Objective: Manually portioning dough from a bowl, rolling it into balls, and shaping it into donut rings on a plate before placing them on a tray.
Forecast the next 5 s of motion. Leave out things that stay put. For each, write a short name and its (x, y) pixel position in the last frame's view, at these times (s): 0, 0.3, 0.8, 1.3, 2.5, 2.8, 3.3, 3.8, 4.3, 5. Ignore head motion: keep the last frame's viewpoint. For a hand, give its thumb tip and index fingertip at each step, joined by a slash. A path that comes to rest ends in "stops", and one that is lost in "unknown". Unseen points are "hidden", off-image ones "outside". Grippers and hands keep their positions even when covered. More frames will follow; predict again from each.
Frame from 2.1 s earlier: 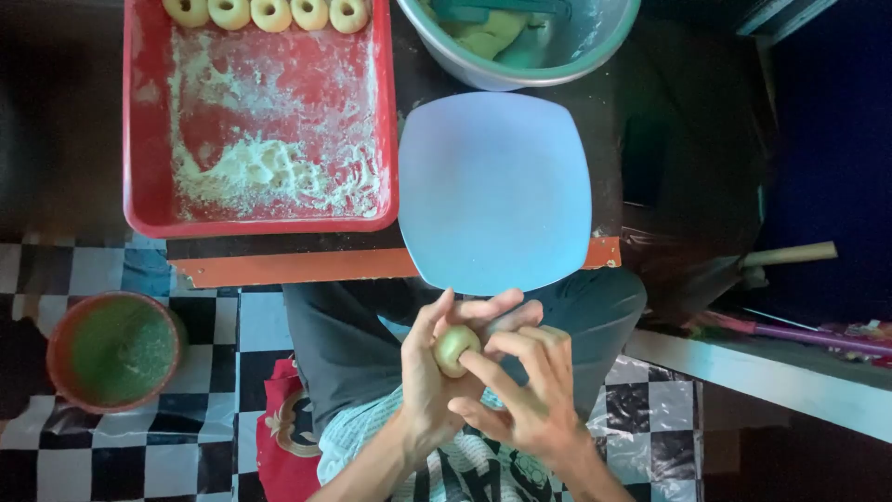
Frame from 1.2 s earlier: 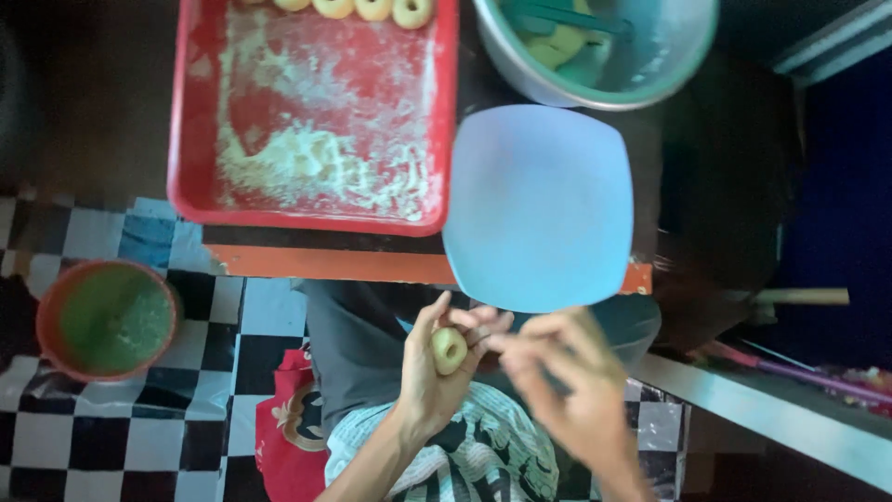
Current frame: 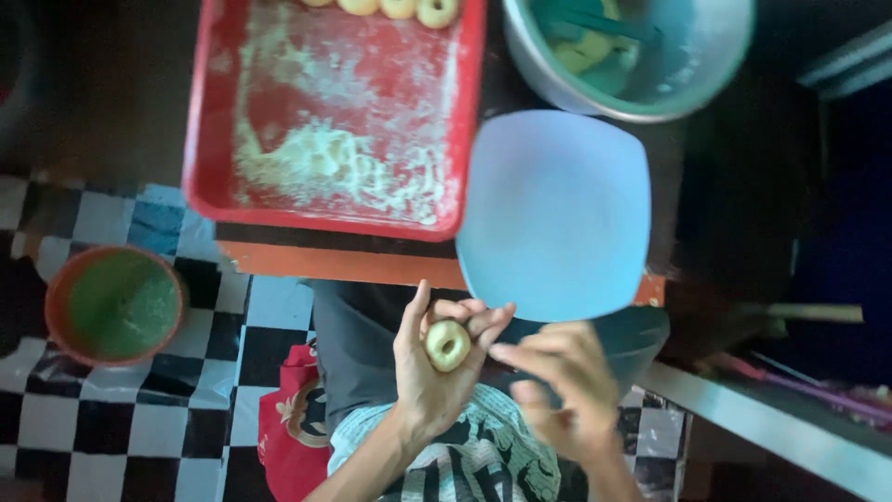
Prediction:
pale yellow dough ring: (447, 344) (505, 357) (526, 361) (540, 367) (537, 370) (535, 376) (525, 372) (523, 367) (530, 368) (532, 375)
left hand: (425, 286)/(459, 318) (487, 291)/(543, 339) (533, 301)/(559, 331) (556, 313)/(586, 345) (528, 305)/(582, 314) (531, 312)/(590, 340) (527, 310)/(581, 346) (526, 310)/(579, 344) (524, 310)/(565, 343) (530, 319)/(570, 364)
right hand: (520, 384)/(500, 351) (510, 397)/(505, 365) (513, 413)/(522, 364) (525, 418)/(539, 373) (557, 383)/(574, 358) (528, 415)/(537, 382) (514, 409)/(526, 376) (514, 396)/(527, 376) (552, 404)/(536, 375) (529, 407)/(530, 391)

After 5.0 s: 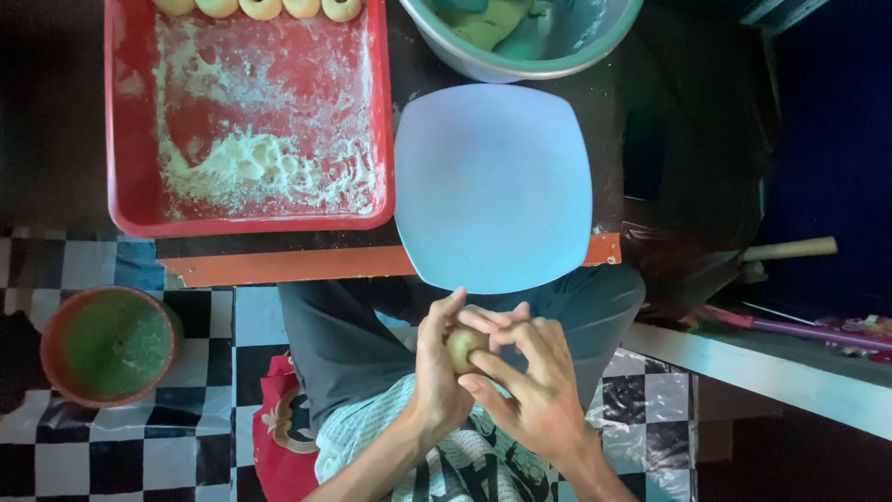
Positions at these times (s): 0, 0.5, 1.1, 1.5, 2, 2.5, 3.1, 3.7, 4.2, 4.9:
pale yellow dough ring: (467, 349) (458, 350) (459, 345) (444, 335) (478, 336) (464, 347) (466, 355) (458, 342) (468, 343) (469, 347)
left hand: (460, 294)/(499, 332) (446, 303)/(489, 330) (455, 294)/(495, 320) (419, 287)/(466, 300) (418, 295)/(480, 249) (449, 293)/(501, 302) (467, 294)/(519, 324) (458, 289)/(505, 301) (468, 287)/(523, 295) (447, 293)/(519, 296)
right hand: (465, 379)/(473, 366) (455, 376)/(461, 357) (447, 373)/(463, 353) (465, 376)/(454, 339) (486, 347)/(487, 314) (466, 397)/(479, 350) (455, 392)/(466, 357) (441, 369)/(461, 352) (452, 373)/(472, 350) (458, 358)/(474, 355)

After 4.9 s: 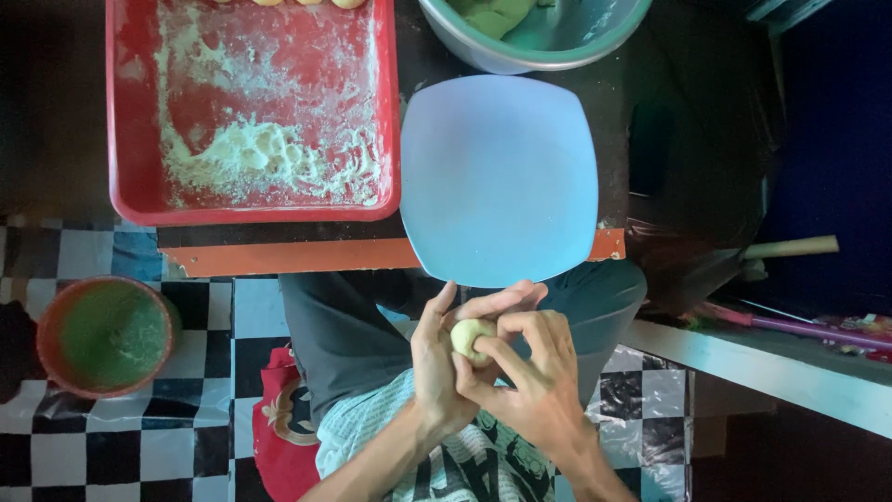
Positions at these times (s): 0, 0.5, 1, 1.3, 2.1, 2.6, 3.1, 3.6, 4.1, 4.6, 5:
pale yellow dough ring: (474, 340) (474, 348) (469, 344) (470, 351) (464, 307) (474, 341) (469, 348) (467, 340) stops
left hand: (452, 286)/(525, 290) (452, 295)/(511, 315) (447, 283)/(503, 299) (460, 292)/(510, 321) (415, 283)/(462, 241) (451, 280)/(513, 285) (463, 291)/(521, 318) (462, 285)/(519, 302) (441, 267)/(497, 253) (442, 267)/(510, 262) (449, 272)/(512, 265)
right hand: (463, 351)/(479, 349) (461, 348)/(485, 361) (499, 370)/(506, 331) (475, 378)/(477, 356) (464, 352)/(478, 298) (516, 343)/(522, 314) (461, 379)/(474, 349) (468, 376)/(471, 350) (549, 327)/(491, 290) (523, 341)/(476, 296) (555, 375)/(525, 327)

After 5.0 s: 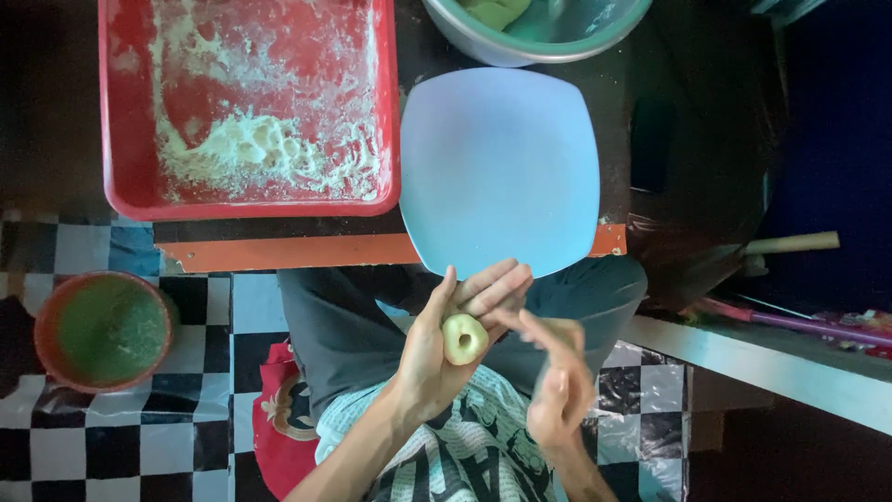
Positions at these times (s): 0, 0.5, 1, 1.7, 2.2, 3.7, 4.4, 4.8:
pale yellow dough ring: (464, 339) (466, 343) (467, 351) (496, 307) (485, 322) (471, 322) (465, 329) (466, 330)
left hand: (450, 270)/(514, 263) (466, 282)/(521, 297) (471, 283)/(500, 312) (451, 283)/(516, 263) (471, 270)/(528, 279) (468, 275)/(521, 270) (463, 276)/(500, 294) (465, 276)/(506, 292)
right hand: (557, 374)/(527, 325) (469, 377)/(466, 333) (462, 391)/(468, 354) (502, 325)/(511, 286) (491, 371)/(502, 336) (474, 337)/(479, 325) (456, 369)/(467, 332) (466, 368)/(467, 334)

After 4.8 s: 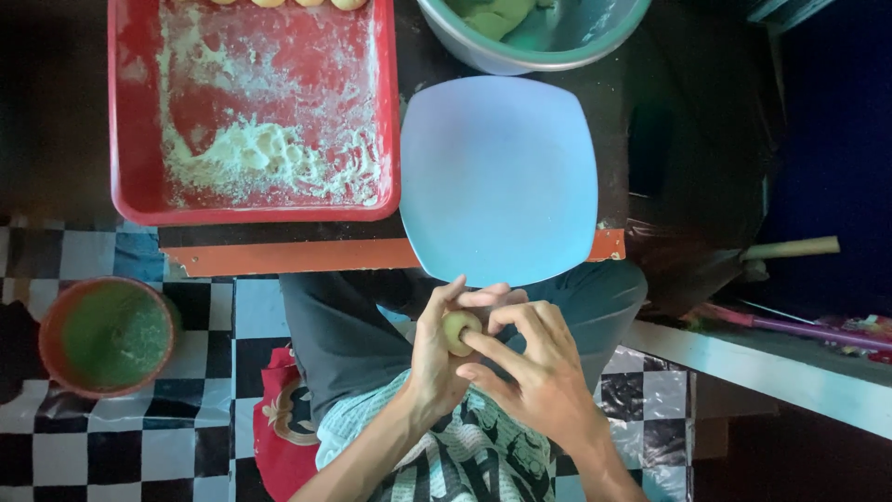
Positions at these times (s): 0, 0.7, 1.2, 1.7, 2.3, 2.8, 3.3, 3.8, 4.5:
pale yellow dough ring: (463, 332) (468, 329) (453, 337) (438, 294) (181, 21) (174, 12) stops
left hand: (461, 279)/(502, 295) (460, 266)/(516, 248) (439, 271)/(497, 251) (351, 290)/(406, 262) (332, 224)/(318, 197) (334, 221)/(320, 196) (328, 220)/(315, 195) (332, 223)/(319, 205) (536, 54)/(513, 12)
right hand: (462, 369)/(464, 336) (467, 364)/(474, 305) (449, 365)/(453, 310) (446, 312)/(451, 248) (197, 55)/outside (211, 31)/outside (189, 36)/outside (519, 213)/(512, 211) outside

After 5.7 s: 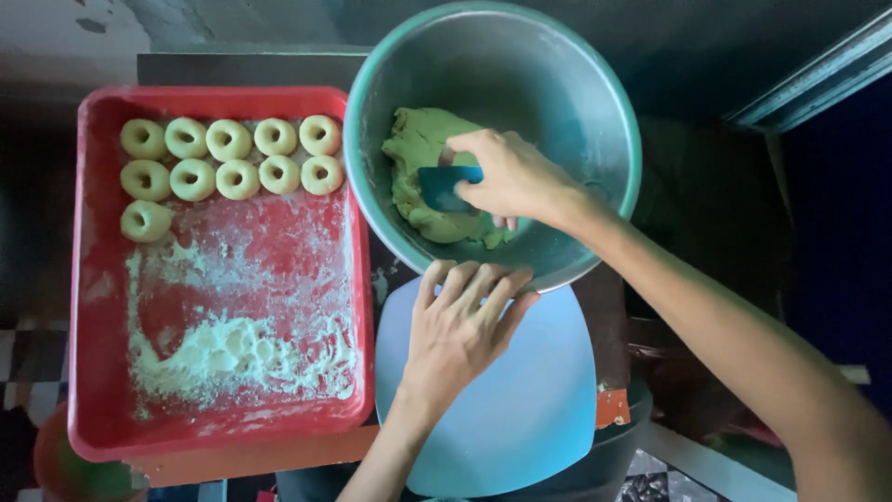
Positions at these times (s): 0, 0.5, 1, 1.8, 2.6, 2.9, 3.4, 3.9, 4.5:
teal plastic spatula: (471, 190) (438, 181) (429, 176) (450, 183) (460, 167) (470, 167) (436, 165) (420, 160) (461, 176)
small lump of yellow dough: hidden hidden hidden hidden (406, 140) (423, 148) (401, 161) (402, 170) (414, 145)
right hand: (463, 185)/(446, 162) (421, 179)/(425, 178) (424, 189)/(425, 171) (398, 175)/(406, 155) (420, 154)/(420, 147) (437, 161)/(428, 142) (417, 172)/(418, 149) (405, 160)/(416, 148) (413, 152)/(417, 139)

